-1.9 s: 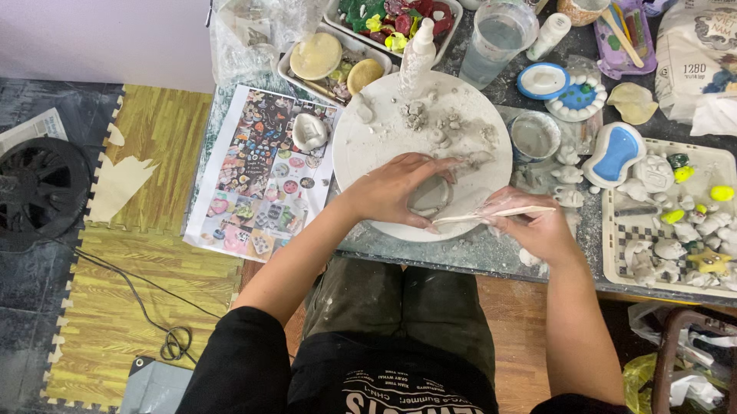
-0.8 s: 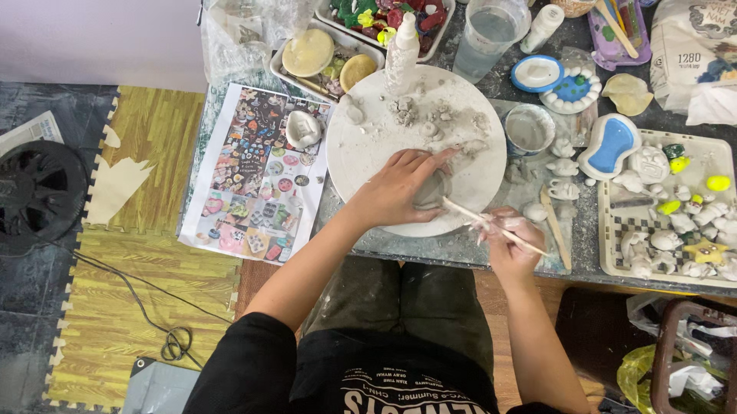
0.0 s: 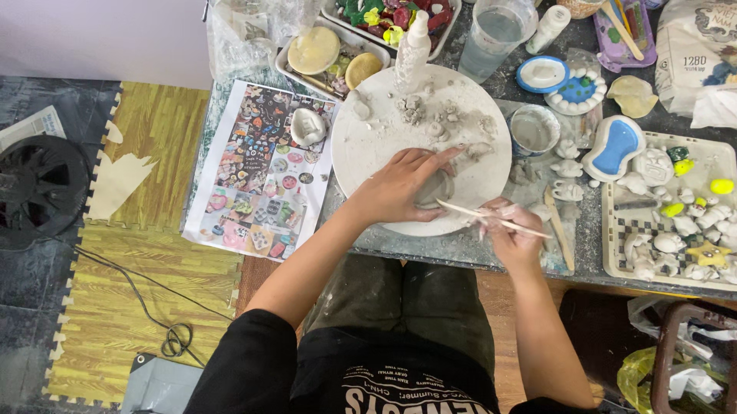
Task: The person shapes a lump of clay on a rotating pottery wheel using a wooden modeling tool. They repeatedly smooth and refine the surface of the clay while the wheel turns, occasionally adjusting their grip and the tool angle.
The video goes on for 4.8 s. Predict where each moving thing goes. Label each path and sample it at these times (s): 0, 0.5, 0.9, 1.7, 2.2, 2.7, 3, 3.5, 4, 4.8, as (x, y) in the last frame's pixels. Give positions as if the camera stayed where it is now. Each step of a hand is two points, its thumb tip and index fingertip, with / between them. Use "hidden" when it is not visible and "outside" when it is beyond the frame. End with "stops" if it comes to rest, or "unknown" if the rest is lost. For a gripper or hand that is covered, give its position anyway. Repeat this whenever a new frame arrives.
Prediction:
wooden modeling tool: (493, 220) (490, 213) (506, 213) (490, 232) (482, 233) (476, 236) (478, 236) (480, 235) (496, 228) (485, 234)
right hand: (488, 214)/(487, 218) (488, 211)/(486, 212) (503, 208)/(499, 210) (487, 225)/(489, 232) (476, 225)/(480, 234) (471, 224)/(478, 239) (471, 223)/(473, 234) (471, 225)/(476, 237) (489, 216)/(492, 225) (480, 219)/(485, 228)

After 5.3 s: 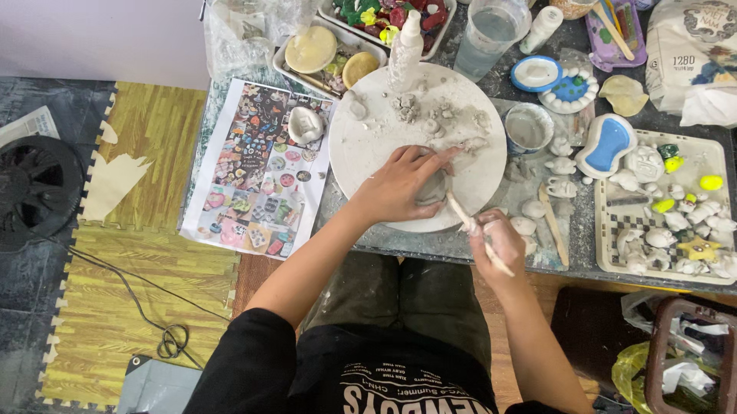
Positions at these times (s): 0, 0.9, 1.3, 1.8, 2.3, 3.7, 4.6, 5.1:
wooden modeling tool: (479, 235) (471, 217) (471, 218) (461, 227) (468, 221) (464, 229) (490, 229) (459, 225)
left hand: (437, 208)/(458, 147) (418, 230)/(453, 151) (420, 227)/(454, 153) (416, 231)/(454, 154) (416, 225)/(452, 152) (424, 223)/(452, 146) stops
right hand: (473, 223)/(475, 229) (469, 228)/(468, 216) (469, 225)/(468, 214) (456, 229)/(456, 221) (468, 228)/(465, 218) (463, 228)/(472, 230) (487, 221)/(487, 226) (459, 224)/(469, 229)

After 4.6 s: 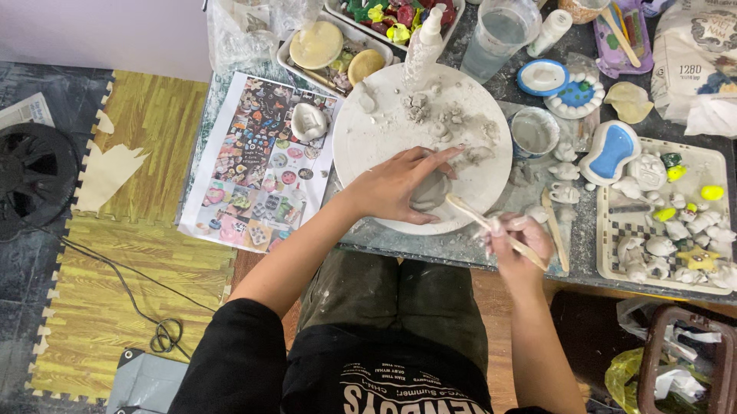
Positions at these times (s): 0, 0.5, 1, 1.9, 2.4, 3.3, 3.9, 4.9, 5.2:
wooden modeling tool: (496, 231) (465, 226) (465, 213) (475, 194) (478, 183) (481, 201) (483, 217) (493, 206) (497, 184)
left hand: (430, 223)/(460, 146) (433, 220)/(461, 146) (432, 170)/(434, 115) (420, 156)/(431, 120) (419, 154)/(428, 121) (422, 155)/(428, 119) (427, 157)/(429, 122) (432, 166)/(442, 131) (430, 163)/(439, 131)
right hand: (494, 223)/(493, 228) (466, 226)/(476, 230) (459, 216)/(470, 221) (466, 196)/(471, 188) (467, 186)/(469, 177) (470, 202)/(480, 200) (470, 204)/(493, 221) (488, 196)/(498, 210) (497, 181)/(499, 184)

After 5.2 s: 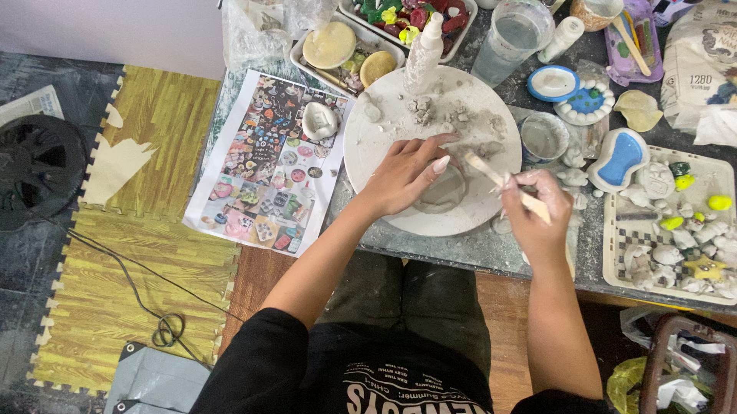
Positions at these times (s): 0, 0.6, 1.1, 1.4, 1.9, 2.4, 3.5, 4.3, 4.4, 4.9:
wooden modeling tool: (508, 186) (503, 181) (467, 186) (490, 196) (505, 200) (517, 204) (501, 235) (471, 241) (467, 238) (472, 236)
left hand: (443, 163)/(453, 132) (424, 148)/(440, 120) (415, 138)/(422, 108) (415, 138)/(416, 102) (428, 147)/(434, 111) (436, 160)/(448, 123) (443, 171)/(460, 139) (432, 151)/(457, 134) (431, 147)/(456, 133) (424, 145)/(452, 131)
right hand: (508, 184)/(510, 187) (501, 184)/(505, 178) (462, 181)/(470, 188) (487, 184)/(493, 201) (499, 182)/(500, 201) (513, 191)/(511, 208) (507, 224)/(500, 234) (462, 244)/(463, 238) (458, 241)/(462, 236) (465, 238)/(467, 238)

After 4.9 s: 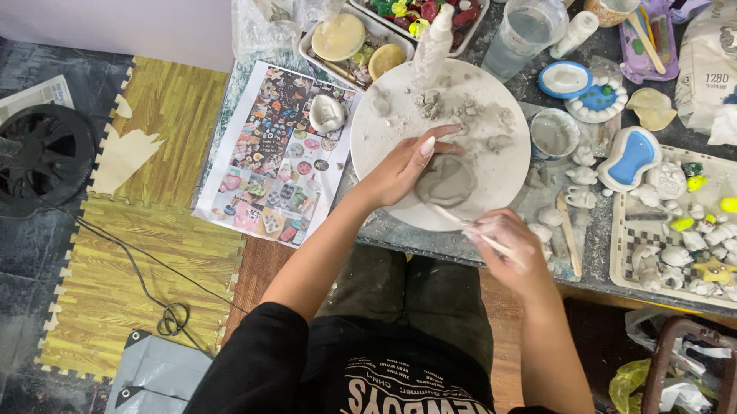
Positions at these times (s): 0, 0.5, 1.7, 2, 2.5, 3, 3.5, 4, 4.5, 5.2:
wooden modeling tool: (477, 235) (506, 234) (493, 187) (496, 187) (513, 215) (488, 205) (484, 215) (538, 212) (545, 221) (530, 219)
shallow gray clay dish: (444, 181) (454, 181) (457, 184) stops
left hand: (429, 142)/(457, 128) (444, 223)/(458, 142) (442, 215)/(432, 131) (443, 216)/(431, 132) (439, 215)/(430, 158) (445, 236)/(430, 167) (444, 230)/(424, 158) (431, 208)/(414, 154) (386, 161)/(352, 122) (430, 126)/(437, 102)
right hand: (470, 236)/(472, 236) (502, 230)/(509, 235) (497, 186)/(499, 187) (501, 187)/(505, 189) (508, 206)/(508, 215) (490, 191)/(482, 201) (490, 205)/(486, 215) (547, 209)/(540, 210) (555, 223)/(552, 221) (541, 219)/(538, 217)

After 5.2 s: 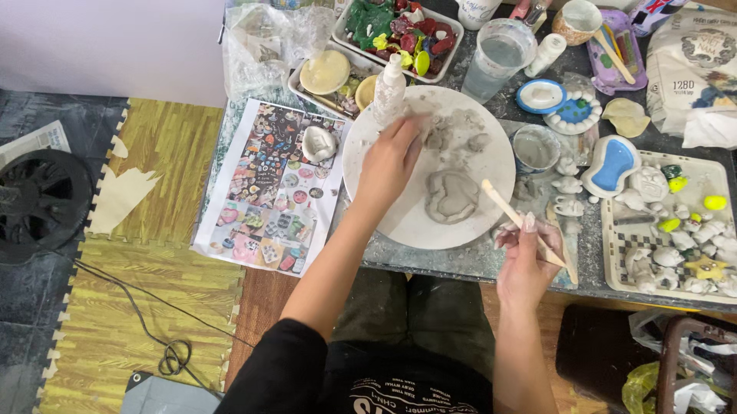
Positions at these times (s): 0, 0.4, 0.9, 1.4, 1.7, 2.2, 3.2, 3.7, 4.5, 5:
wooden modeling tool: (522, 224) (517, 227) (511, 230) (479, 204) (486, 206) (480, 196) (489, 210) (491, 198) (494, 189) (494, 197)
shallow gray clay dish: (451, 197) (473, 182) (481, 154) (479, 146) stops
left hand: (419, 142)/(424, 120) (438, 180)/(453, 158) (456, 158)/(449, 139) (453, 157)/(447, 127) (456, 162)/(439, 124) (468, 179)/(443, 127) (461, 174)/(443, 125) (460, 175)/(443, 126) (452, 173)/(443, 126) (451, 174)/(441, 125)
right hand: (532, 223)/(529, 222) (524, 226)/(523, 230) (501, 223)/(506, 223) (475, 197)/(483, 198) (479, 198)/(485, 199) (475, 188)/(482, 192) (477, 208)/(488, 213) (480, 198)/(492, 201) (486, 190)/(498, 195) (483, 188)/(494, 195)

